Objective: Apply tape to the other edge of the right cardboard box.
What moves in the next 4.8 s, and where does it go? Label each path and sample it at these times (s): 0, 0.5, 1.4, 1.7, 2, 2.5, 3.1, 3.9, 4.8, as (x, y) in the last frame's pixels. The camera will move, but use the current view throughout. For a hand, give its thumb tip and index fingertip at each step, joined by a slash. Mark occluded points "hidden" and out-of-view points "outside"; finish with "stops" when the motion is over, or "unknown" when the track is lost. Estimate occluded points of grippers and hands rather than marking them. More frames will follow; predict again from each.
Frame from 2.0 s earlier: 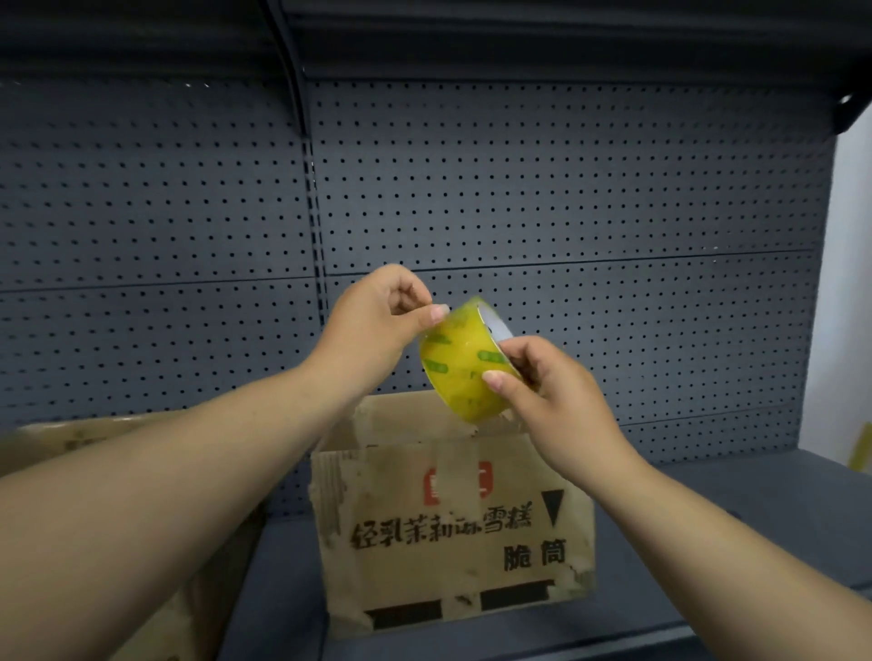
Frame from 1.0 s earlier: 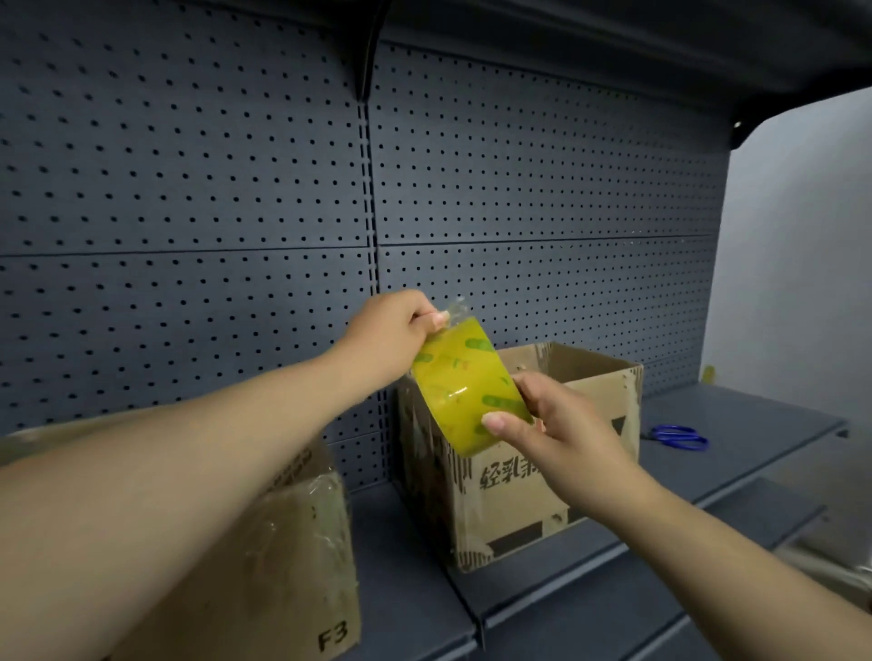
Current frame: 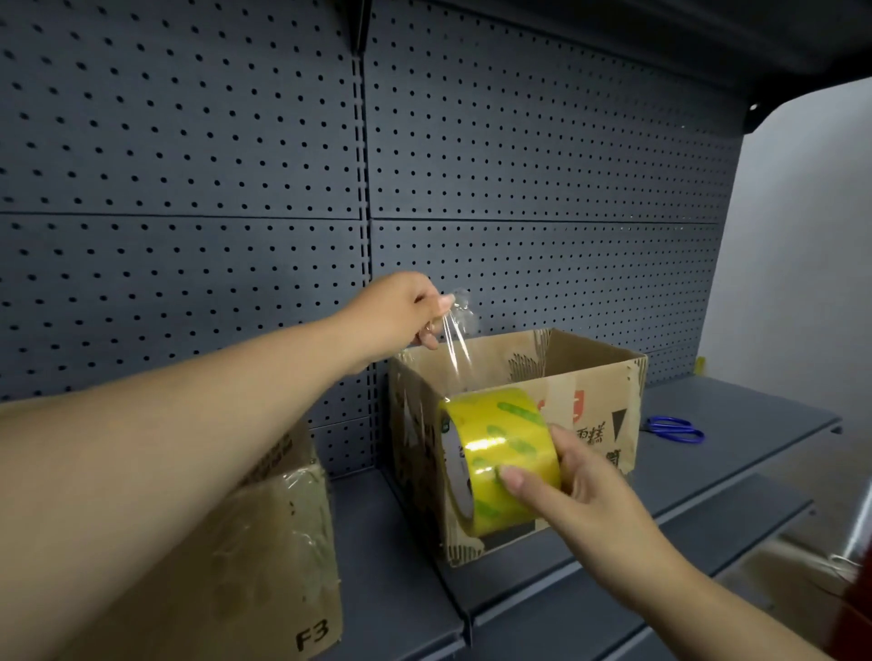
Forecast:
yellow tape roll: (499, 459) (457, 491) (461, 492) (471, 497) (483, 503) (484, 575) (493, 569) (493, 569) (490, 592)
cardboard box with red logo: (525, 429) (525, 429) (518, 430) (508, 423) (496, 425) (485, 438) stops
left hand: (449, 290)/(439, 316) (452, 357)/(435, 367) (469, 369)/(448, 397) (463, 415)/(459, 413) (474, 414)/(462, 416) (476, 411)/(502, 381) (467, 444)/(497, 428) (471, 454)/(523, 423) (472, 457)/(507, 436)
right hand: (490, 465)/(487, 442) (452, 481)/(448, 468) (461, 478)/(454, 477) (471, 476)/(463, 472) (482, 502)/(469, 495) (478, 500)/(483, 540) (474, 487)/(495, 530) (476, 485)/(486, 531) (455, 535)/(477, 573)

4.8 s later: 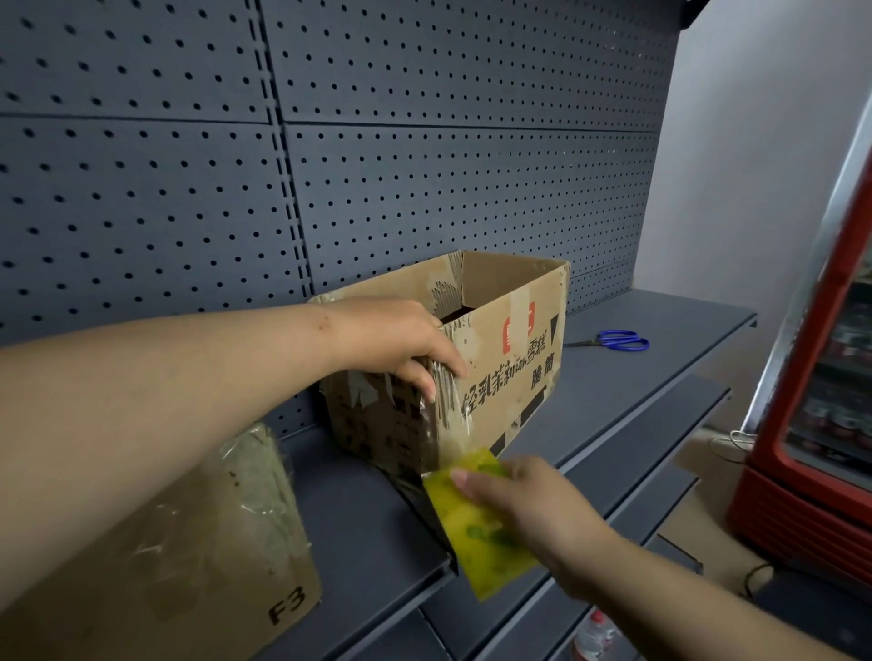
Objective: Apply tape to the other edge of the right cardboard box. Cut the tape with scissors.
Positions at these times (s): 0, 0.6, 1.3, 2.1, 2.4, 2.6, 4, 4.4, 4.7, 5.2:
yellow tape roll: (481, 525) (481, 493) (479, 495) (477, 497) (476, 504) (480, 502) (494, 494) (494, 494) (496, 493) (480, 521)
cardboard box with red logo: (452, 371) (451, 372) (450, 368) (452, 373) (463, 371) (478, 361) (487, 354) stops
blue-handled scissors: (610, 341) (610, 341) (610, 341) (610, 341) (610, 341) (610, 341) (608, 272) (600, 332) (582, 391) (560, 401)
left hand: (442, 389)/(476, 363) (438, 407)/(477, 364) (450, 281)/(455, 285) (439, 335)/(408, 347) (466, 302)/(442, 270) (488, 291)/(458, 255) (558, 265)/(523, 246) (455, 352)/(413, 335) (445, 429)/(446, 457) (447, 457)/(454, 462)
right hand: (436, 474)/(461, 506) (432, 427)/(449, 429) (433, 424)/(453, 436) (437, 426)/(456, 436) (438, 447)/(456, 467) (465, 418)/(476, 466) (605, 277)/(621, 286) (601, 342)/(591, 344) (570, 409)/(578, 418) (547, 427)/(548, 430)

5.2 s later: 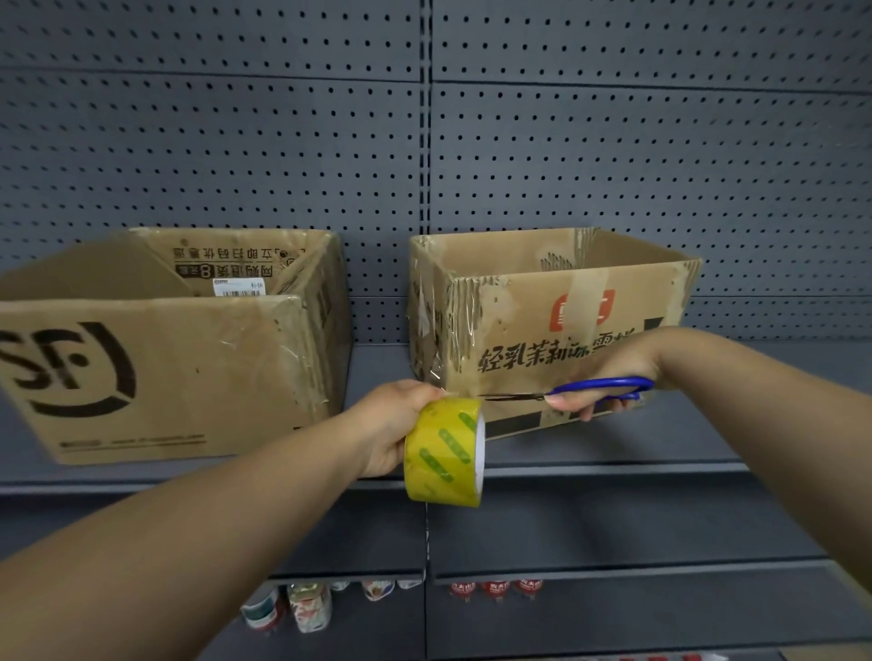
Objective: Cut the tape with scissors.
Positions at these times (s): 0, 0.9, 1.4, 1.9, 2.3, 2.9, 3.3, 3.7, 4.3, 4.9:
yellow tape roll: (446, 451) (435, 452) (437, 454) (437, 468) (529, 469) (761, 378) (757, 361) (759, 353) (746, 331) (747, 350)
blue-handled scissors: (572, 391) (513, 392) (506, 393) (502, 395) (669, 404) (810, 384) (827, 398) stops
left hand: (446, 392)/(455, 401) (434, 390)/(438, 405) (429, 393)/(438, 396) (434, 403)/(447, 406) (540, 404)/(552, 399) (799, 373)/(757, 317) (785, 359)/(731, 298) (781, 358)/(726, 296) (777, 327)/(716, 279) (788, 346)/(732, 288)
right hand: (529, 400)/(565, 419) (474, 393)/(517, 420) (467, 391)/(513, 424) (460, 394)/(515, 422) (628, 405)/(644, 447) (802, 395)/(849, 395) (769, 322)/(755, 306) (788, 308)/(780, 313) (863, 316)/(861, 310) outside

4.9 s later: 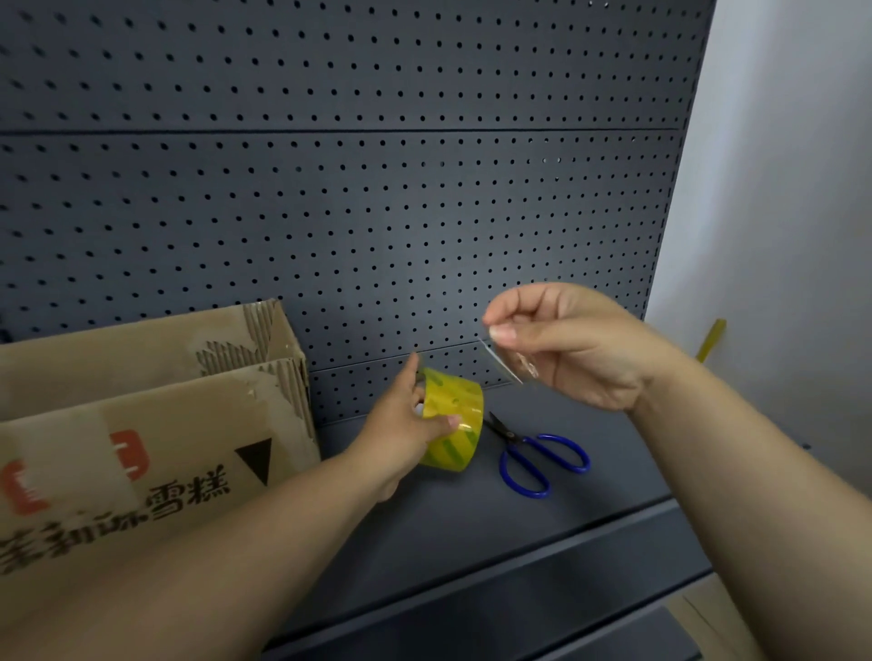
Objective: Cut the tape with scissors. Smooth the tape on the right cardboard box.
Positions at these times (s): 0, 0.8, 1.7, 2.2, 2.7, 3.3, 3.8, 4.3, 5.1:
yellow tape roll: (448, 420) (466, 387) (401, 484) stops
cardboard box with red logo: (150, 450) (150, 450) (125, 492) outside (39, 527) (19, 536) (62, 514) (53, 516) (30, 525)
left hand: (460, 421)/(412, 353) (476, 392)/(420, 311) outside outside outside outside outside outside outside
right hand: (487, 346)/(488, 325) (477, 361)/(468, 382) (292, 376)/(320, 370) outside (153, 405)/(159, 406) outside outside outside outside

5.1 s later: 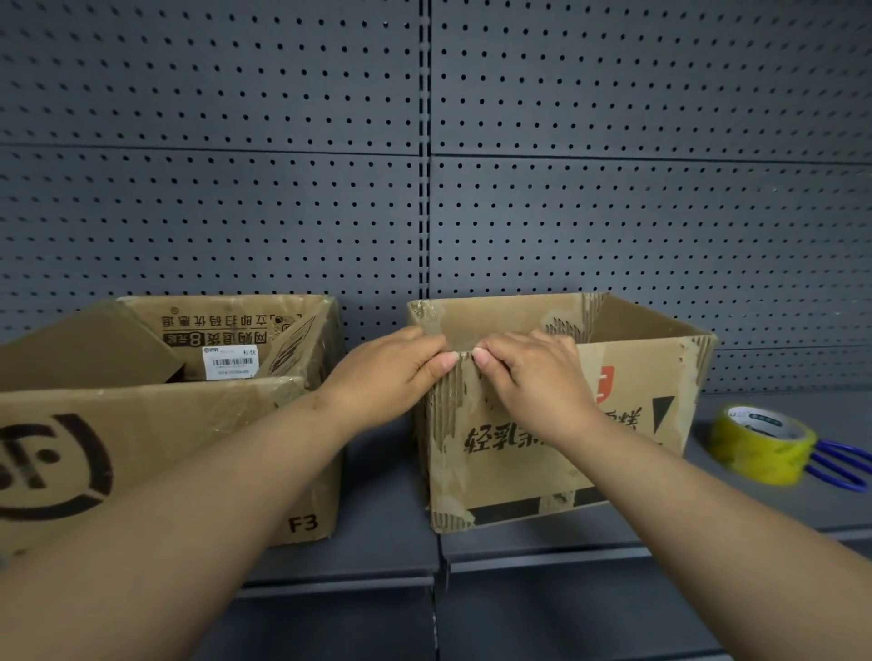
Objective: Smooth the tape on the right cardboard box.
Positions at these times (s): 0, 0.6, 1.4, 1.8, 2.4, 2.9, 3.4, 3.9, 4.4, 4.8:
cardboard box with red logo: (556, 412) (555, 413) (556, 413) (554, 412) (552, 410) (552, 411) (552, 411) (551, 413) (555, 415) (617, 416)
left hand: (460, 356)/(434, 369) (455, 365)/(445, 331) (450, 386)/(428, 396) (462, 412)/(427, 401) (459, 450)/(425, 443) (464, 460)/(430, 445) (452, 413)/(416, 405) (444, 352)/(420, 364) (450, 317)/(437, 322) (533, 279)/(523, 292)
right hand: (472, 343)/(472, 358) (472, 344)/(472, 360) (474, 344)/(475, 360) (472, 345)/(474, 360) (471, 344)/(475, 360) (472, 344)/(473, 358) (472, 346)/(476, 359) (472, 343)/(474, 359) (477, 337)/(477, 367) (679, 271)/(660, 261)

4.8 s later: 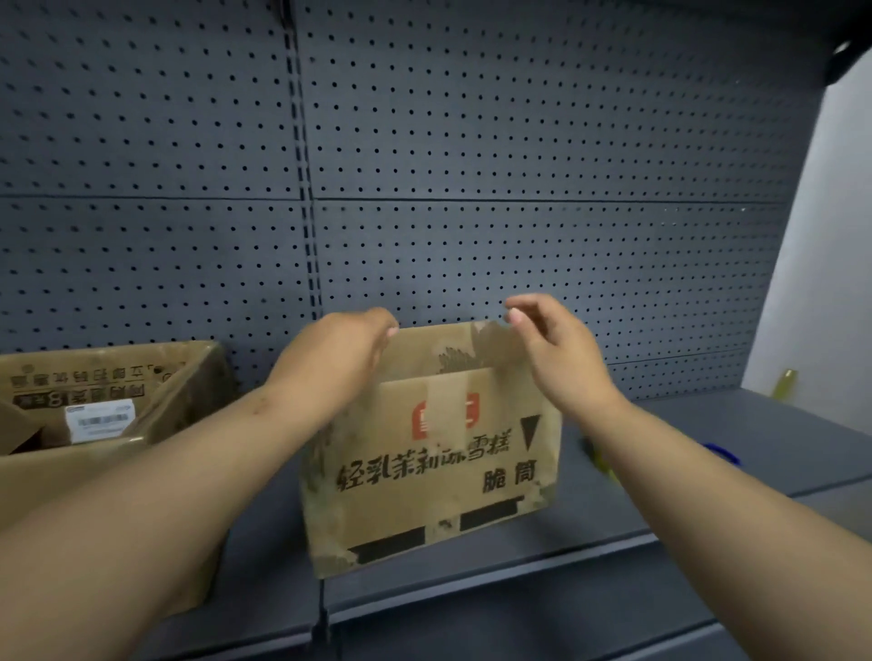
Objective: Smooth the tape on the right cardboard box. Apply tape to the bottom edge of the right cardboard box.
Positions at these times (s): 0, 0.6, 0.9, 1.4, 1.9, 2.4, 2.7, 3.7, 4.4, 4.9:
yellow tape roll: (602, 461) (602, 461) (602, 461) (602, 461) (624, 452) (624, 348) (629, 329) (626, 346) (608, 352) (667, 386)
cardboard box with red logo: (431, 450) (470, 427) (492, 422) (485, 423) (492, 425) (522, 422) stops
left hand: (388, 319)/(384, 331) (552, 361)/(536, 369) (566, 351)/(549, 328) (561, 351)/(546, 342) (564, 336)/(539, 341) (666, 310)/(609, 285) (657, 305)/(634, 283) (663, 276)/(618, 307) (592, 271)/(592, 308) (551, 248)/(538, 281)
right hand: (514, 306)/(503, 296) (582, 313)/(548, 348) (561, 377)/(550, 358) (553, 386)/(550, 372) (657, 460)/(628, 444) (656, 359)/(649, 345) (663, 341)/(654, 325) (657, 341)/(645, 336) (654, 387)/(641, 363) (710, 369)/(671, 376)

